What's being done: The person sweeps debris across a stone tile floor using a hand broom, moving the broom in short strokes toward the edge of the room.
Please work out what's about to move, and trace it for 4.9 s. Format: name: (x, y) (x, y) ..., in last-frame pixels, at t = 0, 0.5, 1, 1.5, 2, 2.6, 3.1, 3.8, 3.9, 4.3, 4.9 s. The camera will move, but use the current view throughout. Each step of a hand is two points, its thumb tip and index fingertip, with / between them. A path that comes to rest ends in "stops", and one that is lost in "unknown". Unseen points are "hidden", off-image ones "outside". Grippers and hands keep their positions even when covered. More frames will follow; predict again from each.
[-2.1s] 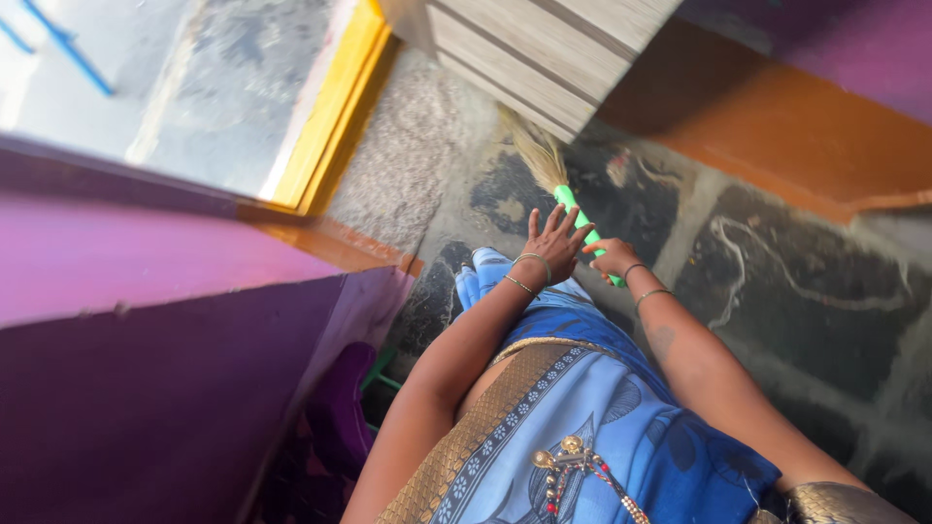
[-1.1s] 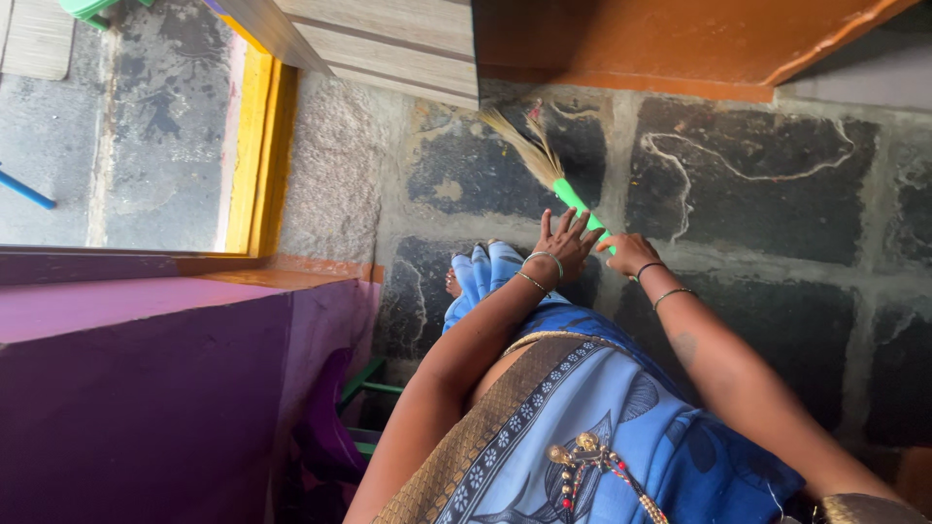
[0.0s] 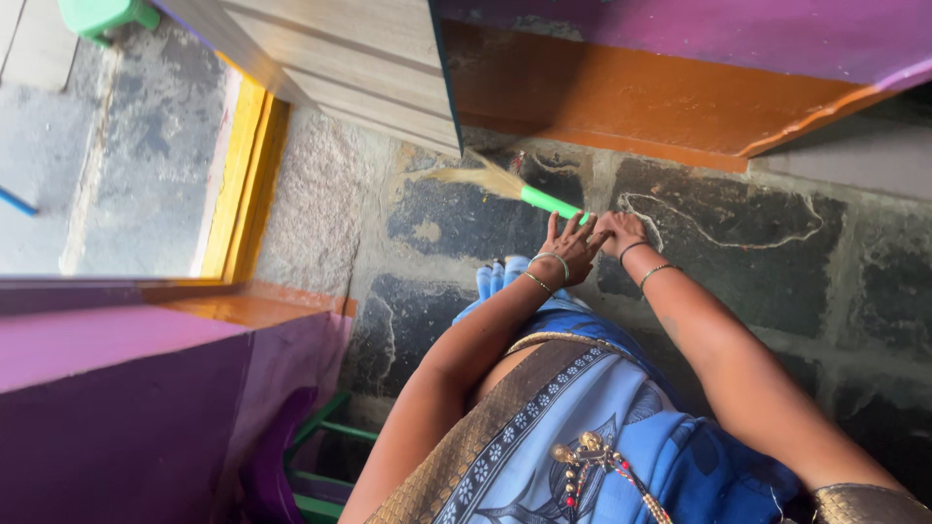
grass broom with green handle: (529, 195) (563, 147) (575, 165) (544, 199) (581, 205) (541, 219) (572, 204) (572, 236) (579, 232) (525, 211) (558, 130)
left hand: (586, 266)/(607, 230) (613, 222)/(626, 182) (639, 210)/(647, 171) (610, 236)/(625, 205) (577, 266)/(594, 242) (582, 277)/(603, 253) (590, 284)/(605, 256) (601, 289)/(612, 261) (607, 287)/(615, 259) (606, 272)/(622, 238) (615, 201)/(625, 162)
right hand: (596, 230)/(605, 235) (631, 184)/(616, 176) (647, 226)/(637, 213) (585, 254)/(577, 221) (590, 273)/(586, 267) (571, 278)/(571, 274) (600, 289)/(596, 279) (619, 308)/(606, 297) (629, 307)/(617, 295) (605, 277)/(600, 271) (608, 164)/(611, 157)

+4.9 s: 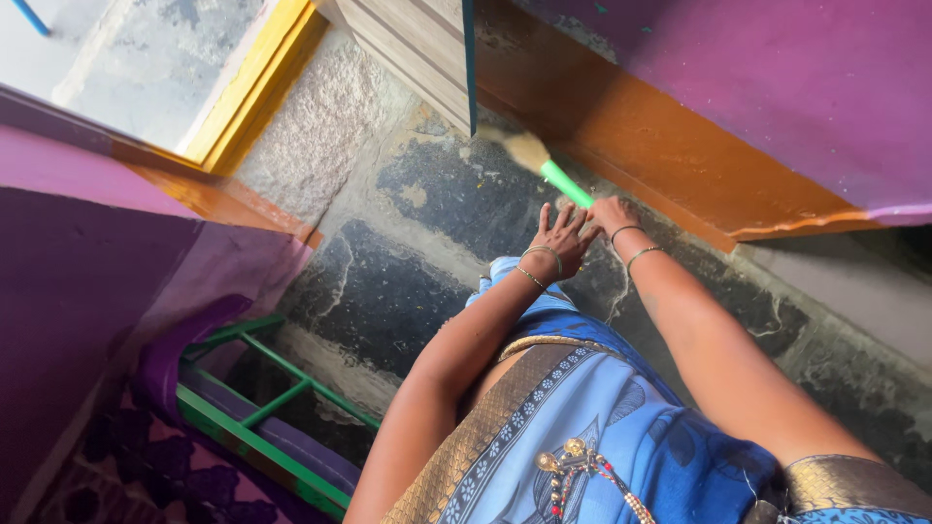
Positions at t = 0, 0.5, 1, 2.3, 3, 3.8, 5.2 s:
grass broom with green handle: (549, 170) (596, 189) (634, 188) (602, 233) (580, 224) (583, 244) (609, 287)
left hand: (577, 261)/(598, 228) (617, 266)/(641, 245) (639, 277)/(664, 258) (600, 304)/(627, 278) (591, 297)/(614, 276) (590, 312)/(611, 287) (565, 333)/(593, 318)
right hand: (585, 220)/(591, 213) (673, 247)/(651, 229) (706, 249)/(699, 231) (656, 345)/(658, 310) (610, 302)/(613, 287) (602, 319)/(604, 310) (596, 389)/(608, 382)

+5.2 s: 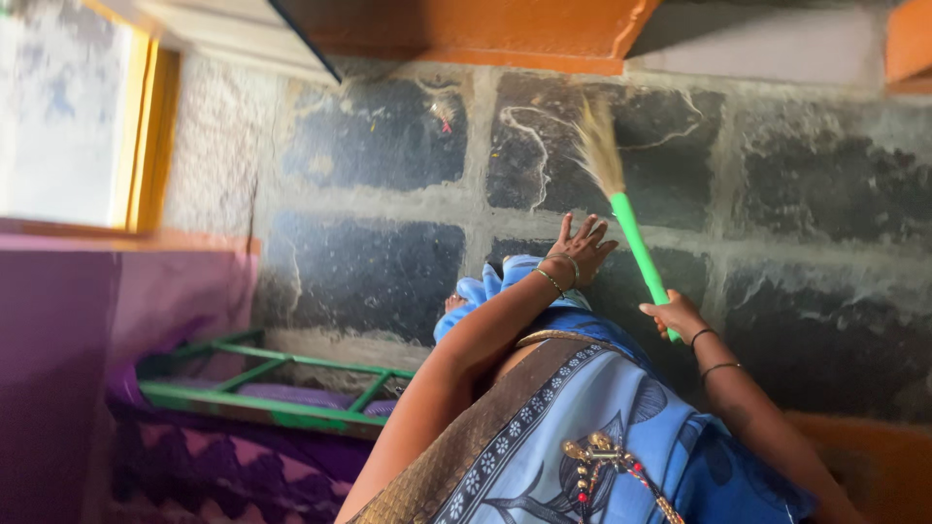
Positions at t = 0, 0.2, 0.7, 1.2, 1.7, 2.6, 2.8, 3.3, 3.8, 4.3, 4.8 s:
grass broom with green handle: (619, 202) (629, 232) (591, 172) (655, 265) (645, 202) (689, 220) (735, 226) (752, 312) (765, 219) (823, 305) (768, 192)
left hand: (594, 267)/(616, 241) (579, 268)/(602, 242) (577, 267)/(604, 245) (598, 288)/(629, 271) (619, 299)/(651, 276) (675, 313)/(705, 295) (685, 314)/(717, 298) (713, 316)/(742, 298) (741, 318)/(780, 288) (765, 275)/(792, 256) (774, 264)/(792, 233)
right hand: (641, 307)/(651, 294) (604, 296)/(611, 301) (576, 272)/(580, 269) (610, 275)/(610, 282) (618, 283)/(618, 281) (668, 307)/(668, 299) (688, 310)/(694, 299) (710, 317)/(708, 323) (726, 311)/(738, 297) (774, 308)/(777, 307) (756, 264)/(757, 261)

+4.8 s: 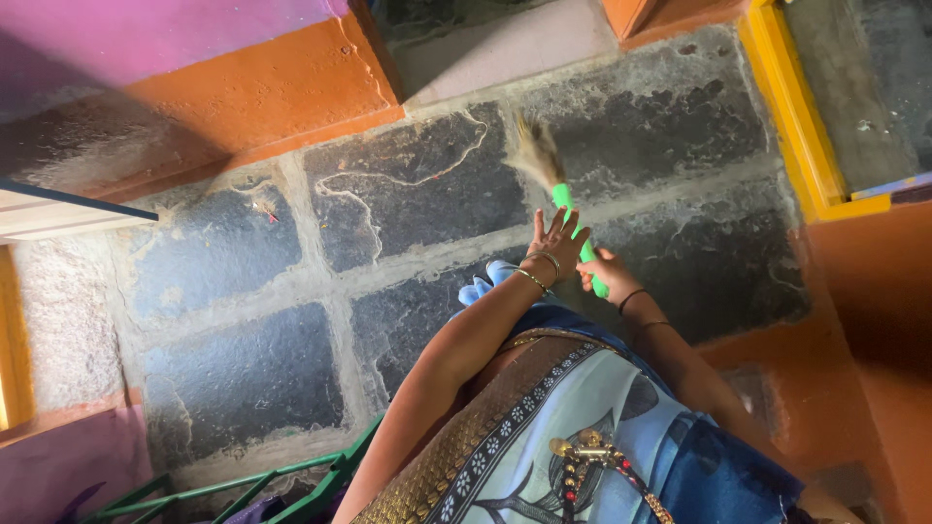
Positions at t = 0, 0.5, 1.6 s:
grass broom with green handle: (561, 192) (695, 252) (667, 237)
right hand: (577, 265)/(580, 261) (636, 264)/(637, 268) (621, 258)/(627, 262)

